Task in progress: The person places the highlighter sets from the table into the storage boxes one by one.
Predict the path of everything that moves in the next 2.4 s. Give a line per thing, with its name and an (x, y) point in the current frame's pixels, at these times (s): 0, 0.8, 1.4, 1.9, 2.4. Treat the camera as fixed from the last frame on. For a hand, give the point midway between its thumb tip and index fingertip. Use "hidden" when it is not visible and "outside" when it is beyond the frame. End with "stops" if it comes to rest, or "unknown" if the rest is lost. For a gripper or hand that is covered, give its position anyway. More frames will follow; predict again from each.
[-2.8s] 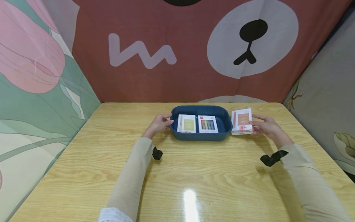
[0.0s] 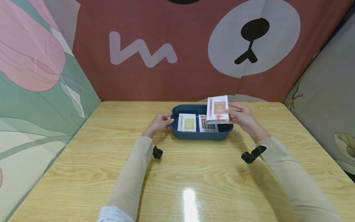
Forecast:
white highlighter box with orange label: (218, 110) (203, 115) (196, 117) (192, 119) (189, 120)
right hand: (229, 107) (213, 112) (205, 116) (202, 118) (198, 121)

